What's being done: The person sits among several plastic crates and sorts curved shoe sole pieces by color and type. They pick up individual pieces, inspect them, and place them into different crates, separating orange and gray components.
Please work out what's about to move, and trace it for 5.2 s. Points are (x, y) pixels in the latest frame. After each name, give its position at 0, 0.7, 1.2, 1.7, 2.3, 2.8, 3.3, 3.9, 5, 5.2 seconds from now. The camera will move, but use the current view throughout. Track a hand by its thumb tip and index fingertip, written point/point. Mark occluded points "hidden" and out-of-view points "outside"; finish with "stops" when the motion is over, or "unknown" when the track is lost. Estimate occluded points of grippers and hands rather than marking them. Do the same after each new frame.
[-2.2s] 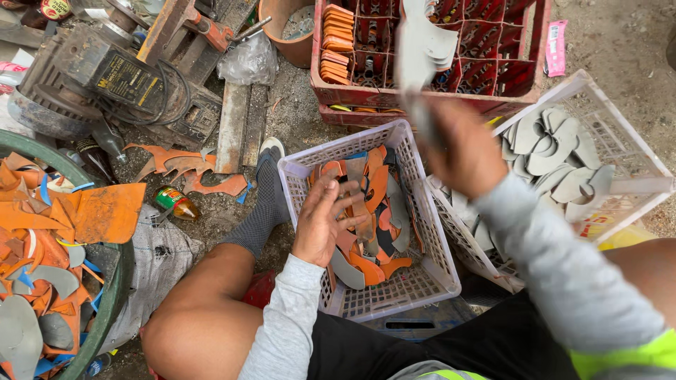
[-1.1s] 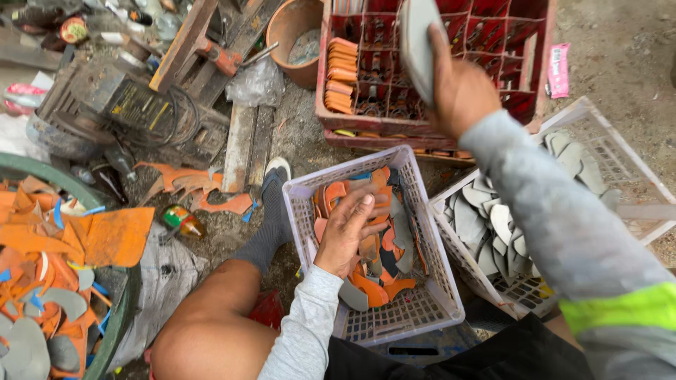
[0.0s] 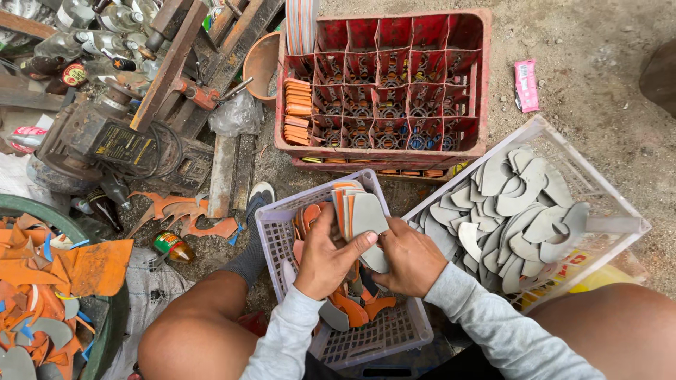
thick stack of gray and orange sole pieces: (361, 222) (280, 18) (286, 15) (293, 31) (293, 49) (294, 52) (302, 65) stops
left hand: (373, 233)/(358, 201) (290, 23)/(253, 8) (301, 32)/(259, 12) (309, 46)/(271, 34) (280, 78)/(259, 57) (273, 18)/outside (284, 25)/outside (308, 26)/(302, 21) (325, 277)/(322, 256) (330, 287)/(327, 264)
right hand: (376, 277)/(378, 221) (425, 225)/(434, 175) (423, 232)/(425, 189) (421, 229)/(422, 197) (417, 249)/(419, 216) (418, 249)/(422, 217) (412, 253)/(413, 222) (408, 251)/(411, 223) (365, 250)/(379, 224) (369, 247)/(383, 217)

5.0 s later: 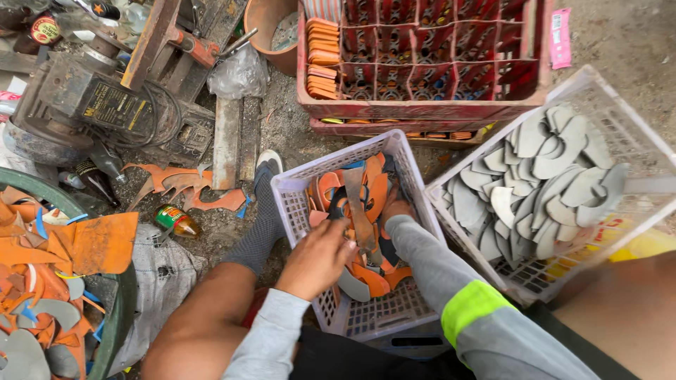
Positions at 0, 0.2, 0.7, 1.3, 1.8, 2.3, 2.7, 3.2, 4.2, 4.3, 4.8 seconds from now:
small bunch of gray curved sole pieces: hidden hidden (387, 229) (404, 206) (405, 200) (411, 202) (384, 228) (385, 228) (317, 218) (309, 218) (322, 227)
left hand: (354, 247)/(348, 225) (361, 258)/(354, 234) (368, 238)/(354, 214) (398, 255)/(397, 215) (386, 228)/(392, 220) (400, 231)/(397, 217) (346, 189)/(351, 186) (339, 189)/(343, 183) (299, 188)/(304, 166) (291, 190)/(294, 169) (322, 203)/(320, 180)
right hand: (383, 219)/(396, 192) (387, 216)/(400, 185) (388, 227)/(387, 206) (398, 226)/(397, 209) (417, 210)/(397, 210) (427, 207)/(407, 206) (406, 223)/(399, 219) (404, 229)/(385, 220) (386, 237)/(381, 227) (383, 251)/(381, 247) (373, 269)/(377, 262)

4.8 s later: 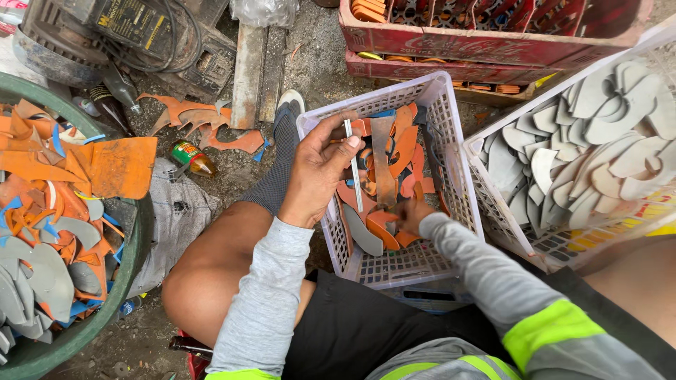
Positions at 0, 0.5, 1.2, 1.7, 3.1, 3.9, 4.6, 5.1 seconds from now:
small bunch of gray curved sole pieces: (354, 167) (390, 172) (398, 174) (392, 163) outside (531, 2) stops
orange curved sole piece: (416, 198) (428, 164) (392, 154) (389, 159) hidden hidden hidden hidden
gray crescent sole piece: hidden hidden hidden hidden hidden hidden (428, 247) (466, 193)
stained tan-gray sole piece: hidden hidden hidden hidden hidden hidden (425, 213) (408, 169)
left hand: (356, 141)/(355, 117) (369, 135)/(365, 133) (375, 141)/(387, 140) (357, 131)/(370, 115) (376, 140)/(384, 134) (390, 161)/(389, 140) (397, 224)/(411, 192) (398, 180)/(400, 177)
right hand: (391, 224)/(395, 218) (429, 187)/(416, 167) (419, 203)/(413, 151) (414, 196)/(405, 176) (497, 38)/(513, 10) (382, 215)/(393, 213) (447, 225)/(444, 215) (493, 198)/(478, 194)

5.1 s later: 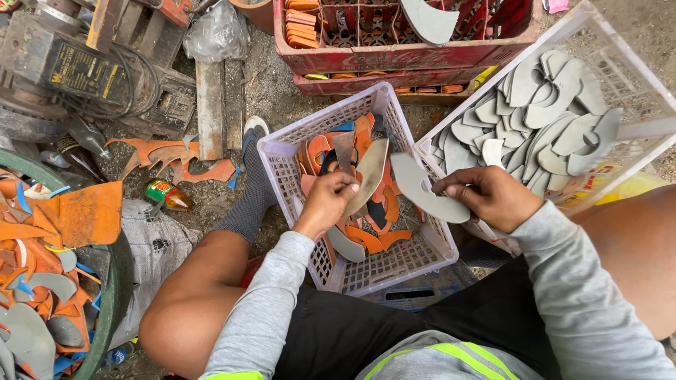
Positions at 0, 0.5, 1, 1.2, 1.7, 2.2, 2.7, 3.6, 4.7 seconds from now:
gray crescent sole piece: (423, 190) (390, 164) (416, 143) (377, 163) (345, 169) (349, 166) (352, 172) (352, 178) (303, 174)
stained tan-gray sole piece: (369, 175) (372, 162) (370, 158) (367, 150) (349, 162) (360, 161) (388, 152) (356, 180) (310, 173)
left hand: (360, 187)/(363, 184) (376, 196)/(368, 170) (374, 190)/(377, 176) (383, 195)/(380, 173) (342, 172)/(363, 163) (329, 155)/(362, 153) (323, 153)/(323, 149) (329, 157)/(340, 139) (294, 144)/(287, 133)
right hand: (446, 191)/(434, 189) (386, 199)/(392, 193) (426, 173)/(417, 173) (402, 182)/(405, 170) (374, 207)/(369, 178) (371, 213)/(372, 174) (419, 165)/(411, 179) (368, 217)/(359, 178) (360, 242)/(359, 231)

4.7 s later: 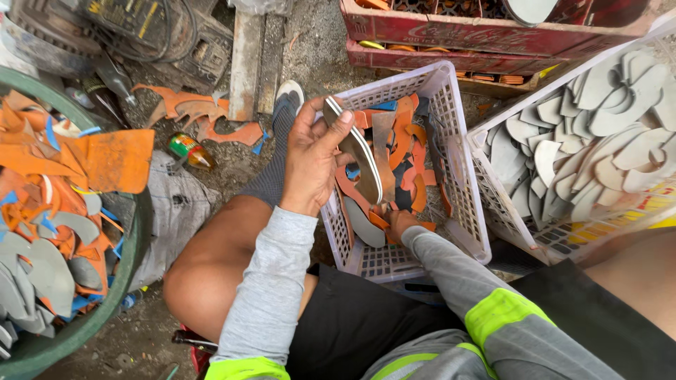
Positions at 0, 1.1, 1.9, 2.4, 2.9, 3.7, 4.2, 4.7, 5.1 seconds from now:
gray crescent sole piece: (355, 150) (403, 166) (408, 176) (415, 149) outside outside stops
stained tan-gray sole piece: (358, 150) (400, 163) hidden hidden hidden hidden hidden hidden hidden
gray oval-ended sole piece: (363, 225) (363, 225) (363, 225) (363, 225) (363, 225) (363, 225) (395, 234) (434, 217) (436, 193)
left hand: (347, 116)/(340, 102) (384, 143)/(385, 124) (383, 133)/(395, 119) (368, 117)/(379, 90) (375, 123)/(386, 120) (371, 130)/(379, 124) (367, 132)/(371, 126) (403, 237)/(418, 188) (424, 225)/(419, 181)
right hand: (382, 227)/(382, 215) (424, 188)/(419, 156) (406, 226)/(400, 173) (427, 200)/(412, 148) (507, 1)/outside (387, 227)/(392, 219) (400, 232)/(410, 225) (437, 209)/(435, 209) (447, 161)/(438, 162)

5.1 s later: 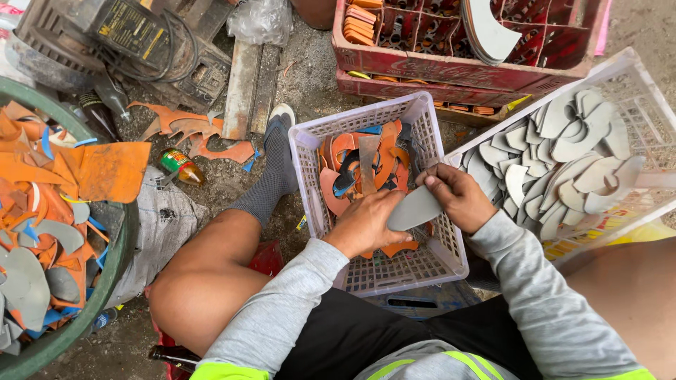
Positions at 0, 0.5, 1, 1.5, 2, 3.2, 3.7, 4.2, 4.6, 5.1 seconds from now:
gray oval-ended sole piece: (415, 208) (154, 126) outside hidden hidden hidden hidden hidden hidden hidden
dark gray sole piece: hidden hidden hidden hidden hidden hidden hidden hidden (415, 165) (402, 173)
left hand: (406, 241)/(401, 199) (218, 162)/(167, 143) outside (265, 189)/(259, 156) (342, 171)/(337, 156) (333, 162)/(326, 143) (338, 171)/(334, 154) (343, 172)/(337, 152) (343, 175)/(337, 154) (373, 176)/(368, 164)
right hand: (427, 182)/(419, 182) (417, 211)/(419, 198) (424, 216)/(425, 202) (408, 223)/(408, 215) (337, 175)/(356, 163) (355, 185)/(362, 148) (381, 160)/(372, 147) (386, 156)/(380, 149) (402, 196)/(409, 182) (432, 188)/(433, 173)

